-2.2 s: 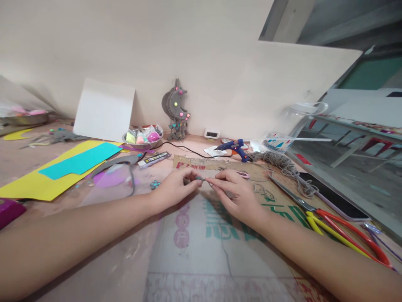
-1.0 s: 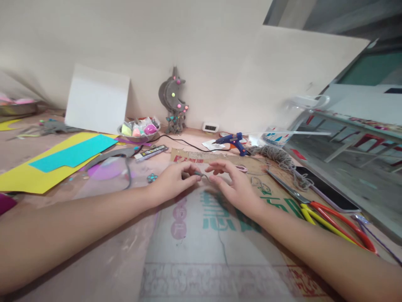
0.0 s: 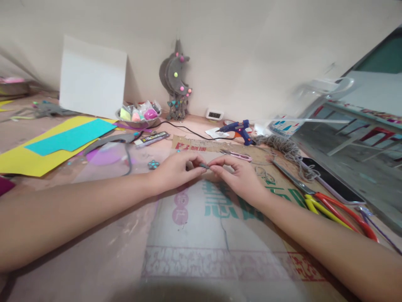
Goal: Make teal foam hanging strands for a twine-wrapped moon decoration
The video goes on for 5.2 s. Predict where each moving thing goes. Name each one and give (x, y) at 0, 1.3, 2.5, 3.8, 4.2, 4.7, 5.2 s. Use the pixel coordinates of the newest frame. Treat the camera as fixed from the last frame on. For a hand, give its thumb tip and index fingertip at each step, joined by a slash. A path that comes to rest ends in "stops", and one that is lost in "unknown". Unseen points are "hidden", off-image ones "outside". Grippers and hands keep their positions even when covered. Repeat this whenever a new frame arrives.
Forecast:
right hand: (212, 166)/(210, 168) (212, 168)/(210, 164) (216, 162)/(215, 156) (211, 167)/(207, 168) stops

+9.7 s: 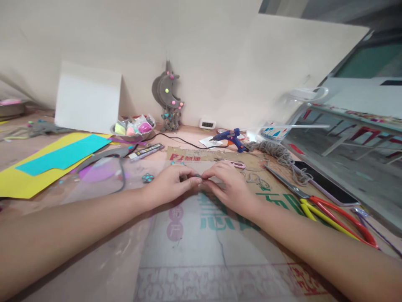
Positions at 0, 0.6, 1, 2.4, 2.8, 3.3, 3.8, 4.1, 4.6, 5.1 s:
pink-handled thread snips: (236, 164) (236, 164) (236, 164) (230, 148) (223, 160) (206, 180) (209, 180) (207, 181) stops
twine strand with teal foam shapes: (200, 177) (199, 178) (201, 180) (194, 187) (179, 162) (178, 161) (179, 171) (180, 172) (180, 170) (180, 178)
loose length of gray twine: hidden hidden hidden (218, 185) (203, 172) (243, 170) (248, 170) stops
left hand: (201, 179)/(198, 188) (198, 174)/(196, 183) (200, 176)/(197, 187) (199, 179)/(200, 185) (185, 152)/(186, 160) (189, 150)/(188, 158) (187, 165)/(183, 174) (188, 163)/(182, 173) (188, 162)/(183, 170) (185, 174)/(191, 171)
right hand: (204, 179)/(203, 180) (205, 178)/(203, 175) (206, 177)/(204, 178) (240, 157)/(231, 152) (221, 160)/(226, 173) (208, 175)/(197, 180) (207, 175)/(198, 181) (206, 175)/(199, 184) (205, 179)/(197, 184) (205, 180)/(197, 184)

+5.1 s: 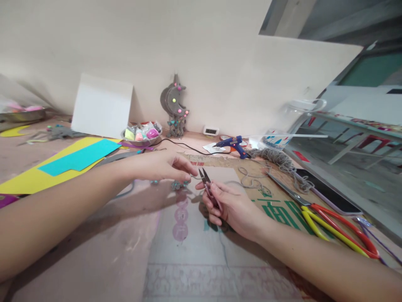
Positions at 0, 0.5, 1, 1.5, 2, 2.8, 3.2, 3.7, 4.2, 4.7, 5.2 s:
pink-handled thread snips: (209, 187) (209, 188) (209, 187) (208, 187) (207, 187) (206, 186) (206, 186) (206, 186) (206, 186) (221, 166) (223, 165)
twine strand with teal foam shapes: (185, 182) (185, 184) (185, 185) (188, 188) (188, 189) (190, 193) (190, 193) (189, 194) (189, 194) (188, 192) (182, 185)
left hand: (190, 179)/(196, 176) (194, 177)/(188, 182) (193, 179)/(189, 184) (199, 182)/(199, 189) (199, 183)/(198, 189) (203, 181)/(199, 194) (201, 182)/(200, 192) (199, 185)/(200, 191) (198, 184)/(198, 193) (197, 182)/(197, 188) (205, 174)/(201, 178)
right hand: (209, 185)/(201, 188) (208, 186)/(200, 189) (208, 185)/(201, 189) (207, 185)/(207, 194) (206, 187)/(206, 194) (206, 187)/(206, 195) (205, 188)/(206, 196) (206, 187)/(208, 197) (206, 188)/(207, 196) (220, 169)/(210, 167) (212, 174)/(206, 160)

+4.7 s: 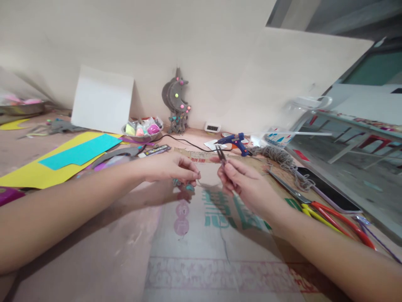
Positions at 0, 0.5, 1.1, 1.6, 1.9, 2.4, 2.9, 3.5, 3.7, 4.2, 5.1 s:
pink-handled thread snips: (224, 162) (229, 162) (234, 161) stops
twine strand with teal foam shapes: (189, 188) (183, 181) (184, 180) (184, 179) (184, 179) (184, 179) (191, 168) (205, 181) stops
loose length of gray twine: hidden hidden hidden (207, 180) (206, 180) (223, 171) (230, 168) (256, 181) stops
left hand: (199, 178)/(198, 183) (207, 170)/(202, 174) (211, 176)/(208, 179) (183, 137)/(179, 150) (168, 163)/(167, 163) (168, 171)/(170, 168) (193, 166)/(192, 168) (203, 180)/(205, 179) (204, 180)/(203, 180) (203, 180)/(206, 174) (202, 173)/(202, 174)
right hand: (223, 165)/(212, 163) (214, 170)/(208, 156) (204, 182)/(203, 181) (220, 165)/(218, 175) (218, 164)/(221, 172) (238, 149)/(233, 156) (233, 151)/(230, 158) (218, 172)/(214, 175) (212, 175)/(209, 178) (208, 177)/(205, 180) (208, 178)/(206, 182)

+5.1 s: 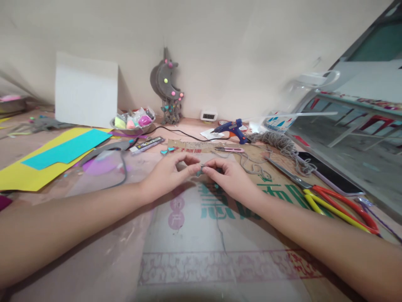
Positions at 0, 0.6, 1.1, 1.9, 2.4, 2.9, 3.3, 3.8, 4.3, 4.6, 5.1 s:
pink-handled thread snips: (231, 149) (231, 149) (229, 148) (218, 153) (209, 160) stops
left hand: (197, 164)/(197, 164) (194, 161)/(191, 167) stops
right hand: (203, 169)/(202, 173) (225, 146)/(217, 143) (234, 150)/(226, 147) (221, 158)/(213, 148) (213, 163)/(208, 152) (212, 164)/(208, 155) stops

